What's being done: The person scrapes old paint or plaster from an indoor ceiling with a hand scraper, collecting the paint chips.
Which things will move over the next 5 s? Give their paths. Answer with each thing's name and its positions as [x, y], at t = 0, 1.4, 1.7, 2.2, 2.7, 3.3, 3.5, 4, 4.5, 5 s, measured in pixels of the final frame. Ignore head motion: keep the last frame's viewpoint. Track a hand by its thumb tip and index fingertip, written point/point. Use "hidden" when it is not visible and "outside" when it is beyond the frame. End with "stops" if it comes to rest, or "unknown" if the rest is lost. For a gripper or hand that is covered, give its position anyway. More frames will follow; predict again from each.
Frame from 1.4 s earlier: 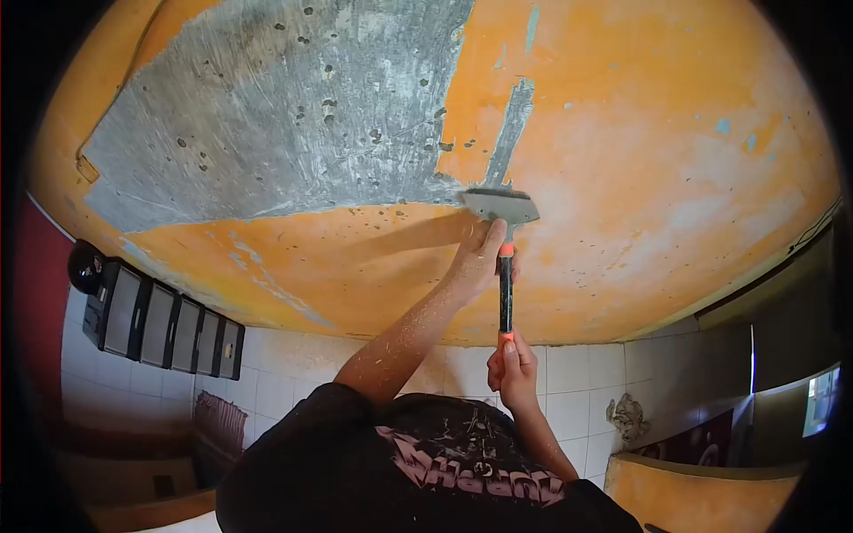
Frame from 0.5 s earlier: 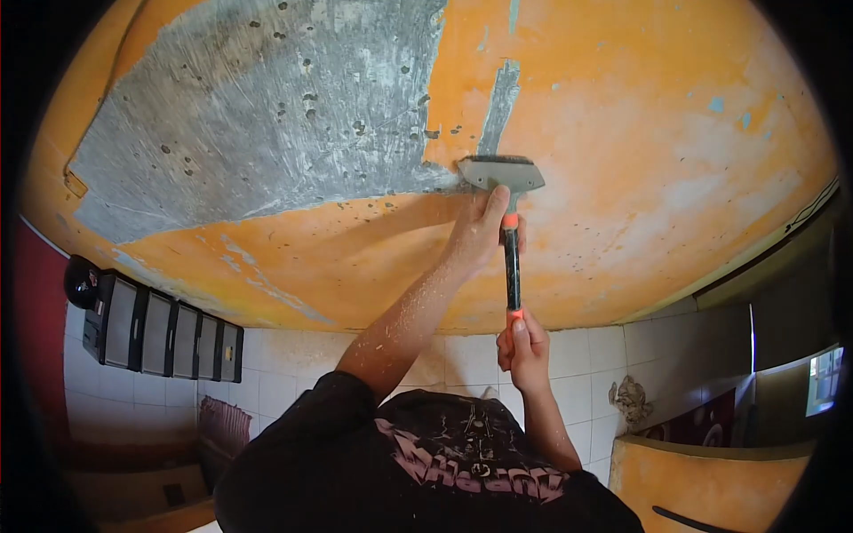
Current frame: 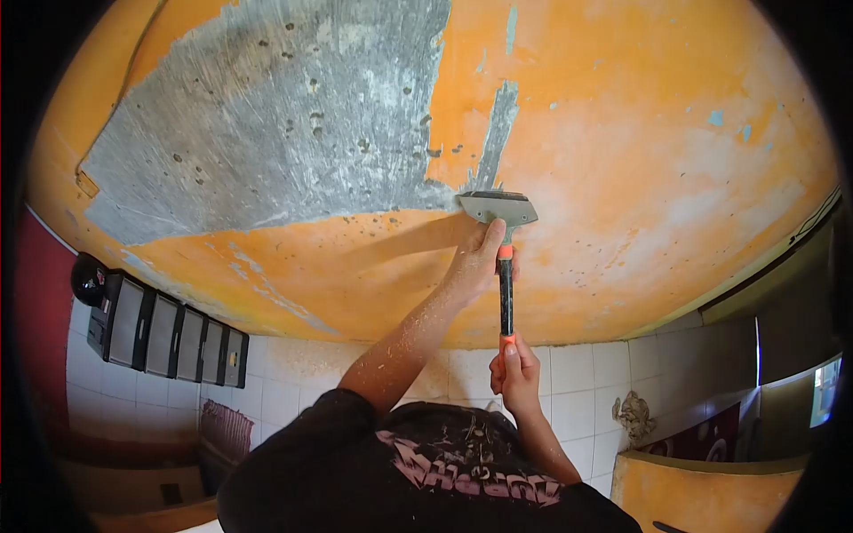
hand scraper with orange and black handle: [505, 265] [515, 259] [529, 237] [517, 252] [529, 214] [508, 259] [512, 252] [512, 242] [504, 241] [497, 245]
left hand: [498, 213]/[515, 234] [510, 204]/[527, 224] [519, 177]/[537, 206] [510, 197]/[535, 215] [517, 147]/[542, 171] [491, 210]/[518, 221] [489, 211]/[523, 222] [498, 191]/[529, 192] [495, 186]/[525, 191] [489, 190]/[520, 195]
right hand: [512, 342]/[499, 332] [519, 341]/[511, 320] [534, 333]/[520, 317] [522, 341]/[511, 325] [526, 322]/[521, 296] [511, 357]/[523, 324] [519, 354]/[507, 327] [528, 343]/[513, 316] [512, 340]/[498, 315] [501, 341]/[490, 312]

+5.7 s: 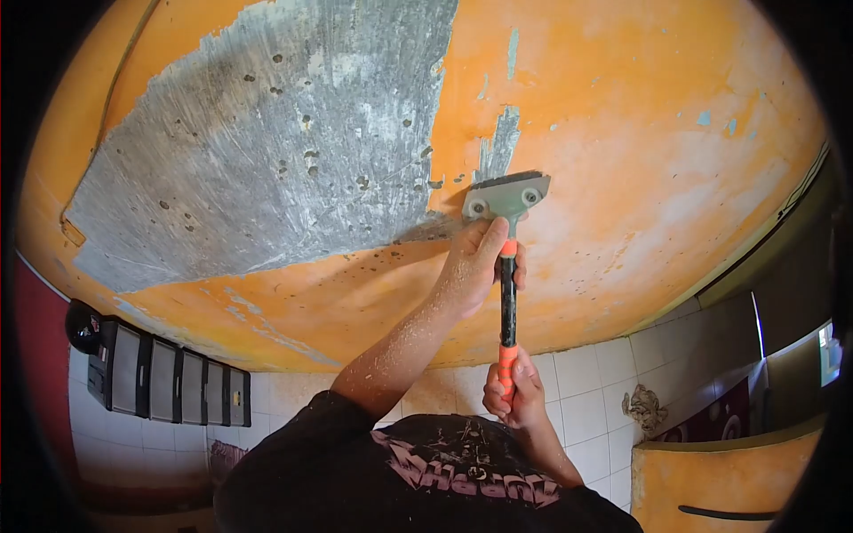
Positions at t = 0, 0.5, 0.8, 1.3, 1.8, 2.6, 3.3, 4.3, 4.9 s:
hand scraper with orange and black handle: [508, 268] [510, 253] [512, 244] [516, 256] [516, 242] [529, 234] [522, 235] [525, 234] [528, 226]
left hand: [500, 215]/[526, 221] [501, 199]/[527, 206] [504, 184]/[531, 190] [510, 194]/[534, 204] [508, 178]/[535, 191] [523, 170]/[546, 185] [516, 174]/[540, 184] [514, 167]/[540, 190] [520, 152]/[544, 172]
right hand: [522, 358]/[500, 335] [522, 358]/[501, 333] [521, 353]/[499, 329] [528, 358]/[503, 335] [529, 349]/[505, 324] [538, 346]/[511, 328] [535, 340]/[508, 319] [537, 341]/[512, 319] [544, 342]/[516, 321]

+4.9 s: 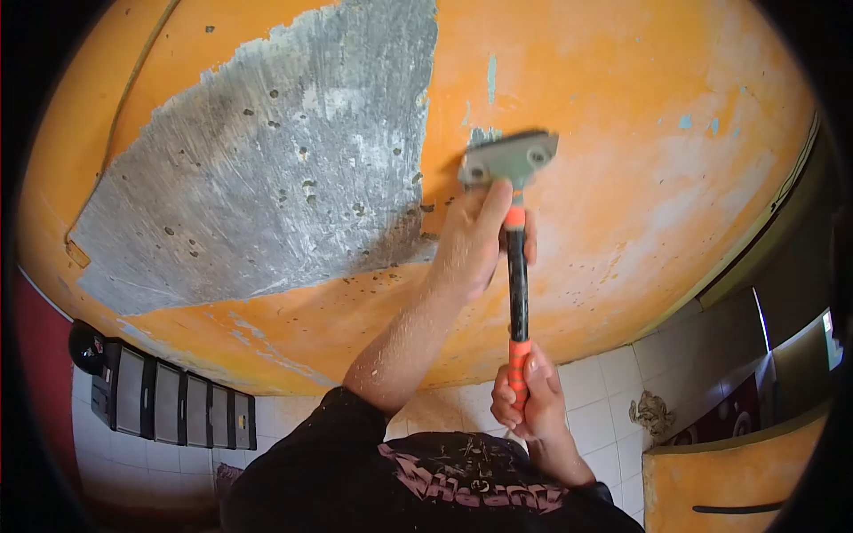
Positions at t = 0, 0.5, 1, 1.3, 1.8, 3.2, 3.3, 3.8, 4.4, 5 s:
hand scraper with orange and black handle: [516, 243] [515, 250] [491, 304] [493, 303] [491, 306] [494, 279] [496, 293] [491, 275] [491, 282] [495, 276]
left hand: [503, 173]/[529, 190] [500, 179]/[528, 197] [482, 259]/[505, 264] [480, 261]/[505, 267] [481, 263]/[503, 267] [484, 228]/[508, 233] [485, 244]/[510, 251] [481, 216]/[507, 224] [479, 228]/[506, 236] [482, 216]/[510, 225]
right hand: [538, 353]/[510, 335] [536, 359]/[511, 335] [507, 377]/[488, 364] [511, 375]/[493, 357] [508, 377]/[489, 364] [513, 366]/[490, 351] [514, 375]/[493, 362] [510, 365]/[489, 351] stops

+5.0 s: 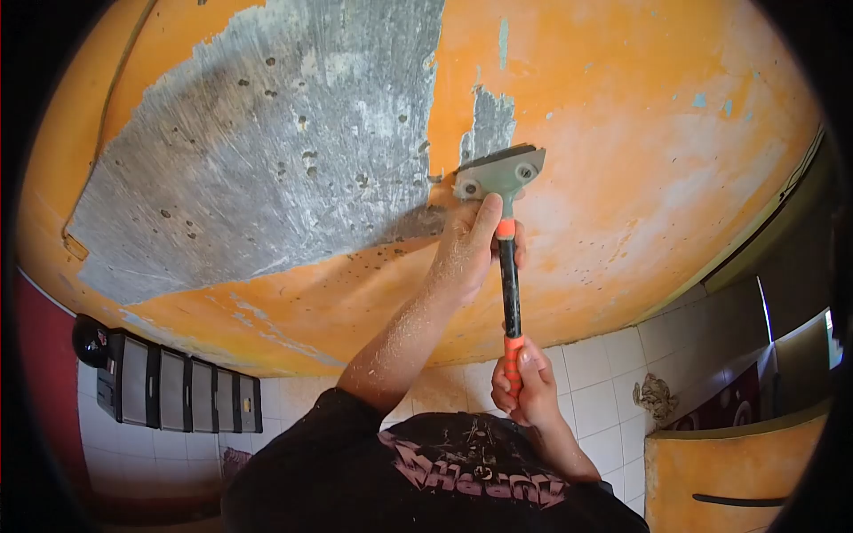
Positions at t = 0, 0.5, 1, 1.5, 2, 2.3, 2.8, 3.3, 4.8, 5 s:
hand scraper with orange and black handle: [507, 251] [509, 225] [515, 227] [520, 218] [527, 209] [524, 210] [522, 220] [528, 215] stops
left hand: [494, 186]/[522, 198] [493, 162]/[524, 173] [499, 162]/[528, 174] [500, 153]/[531, 165] [505, 144]/[540, 153] [499, 142]/[535, 149] [497, 152]/[531, 181] [501, 148]/[534, 157] [499, 145]/[537, 154] [503, 152]/[535, 159]
right hand: [525, 347]/[502, 332] [526, 338]/[499, 314] [536, 326]/[509, 311] [541, 321]/[514, 300] [551, 322]/[525, 298] [551, 322]/[525, 299] [550, 331]/[522, 308] [558, 321]/[535, 297] [567, 321]/[546, 295] [567, 321]/[540, 304]

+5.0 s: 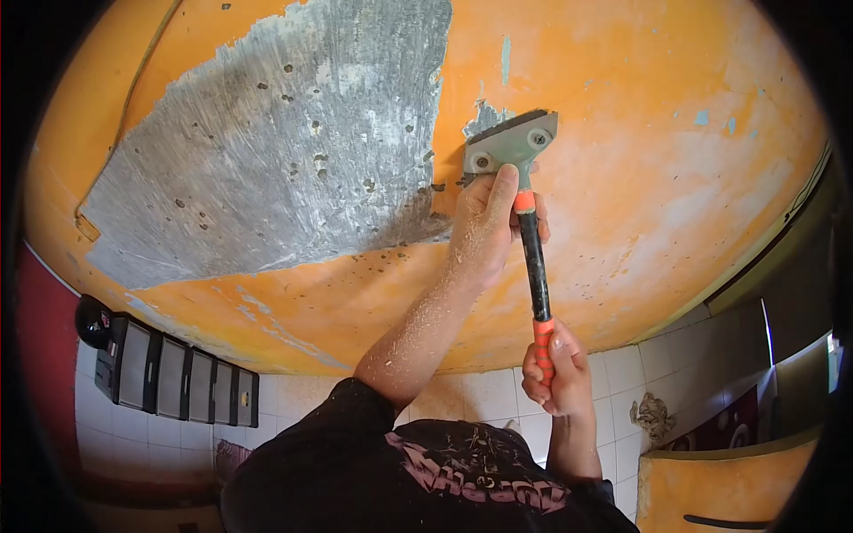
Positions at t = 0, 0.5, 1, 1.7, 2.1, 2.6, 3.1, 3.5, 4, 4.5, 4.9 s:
hand scraper with orange and black handle: [529, 227] [516, 222] [517, 213] [513, 216] [512, 223] [516, 203] [505, 273] [503, 284] [498, 287] [493, 279] [492, 279]
left hand: [503, 164]/[535, 172] [495, 154]/[526, 173] [502, 141]/[531, 159] [493, 144]/[524, 160] [496, 151]/[524, 170] [498, 126]/[525, 162] [489, 225]/[514, 229] [486, 244]/[511, 249] [482, 246]/[507, 252] [479, 236]/[498, 254] [476, 235]/[501, 243]
right hand: [559, 330]/[534, 313] [534, 337]/[512, 310] [530, 333]/[502, 319] [527, 339]/[502, 320] [527, 343]/[501, 322] [528, 330]/[501, 306] [519, 355]/[500, 337] [520, 352]/[507, 333] [518, 353]/[506, 333] [511, 352]/[493, 339] [506, 353]/[492, 336]

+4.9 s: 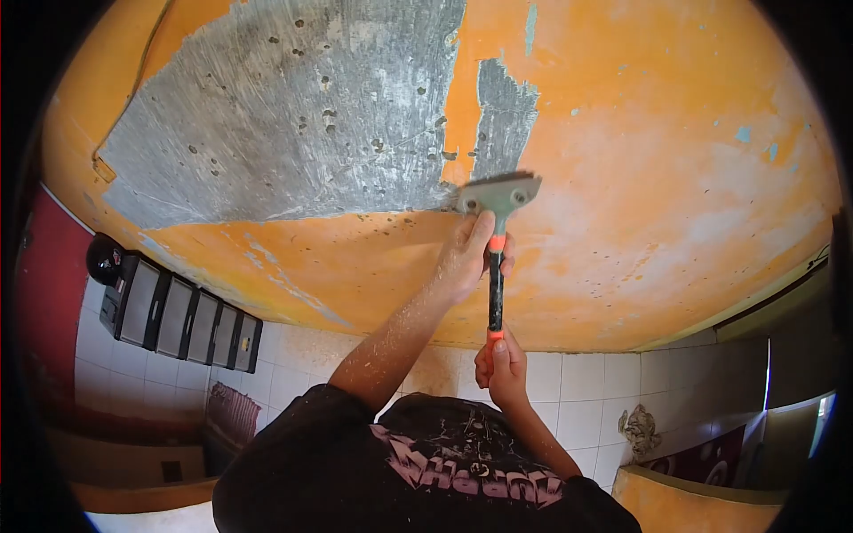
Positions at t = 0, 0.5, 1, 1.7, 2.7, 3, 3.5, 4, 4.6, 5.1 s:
hand scraper with orange and black handle: [496, 260] [491, 267] [494, 253] [490, 262] [485, 264] [486, 252] [484, 245] [482, 247] [477, 237] [489, 269]
left hand: [484, 211]/[510, 224] [483, 215]/[507, 230] [479, 202]/[508, 218] [475, 213]/[505, 232] [469, 210]/[502, 223] [465, 197]/[499, 215] [461, 187]/[499, 202] [457, 193]/[494, 203] [445, 185]/[486, 196] [472, 223]/[501, 234]

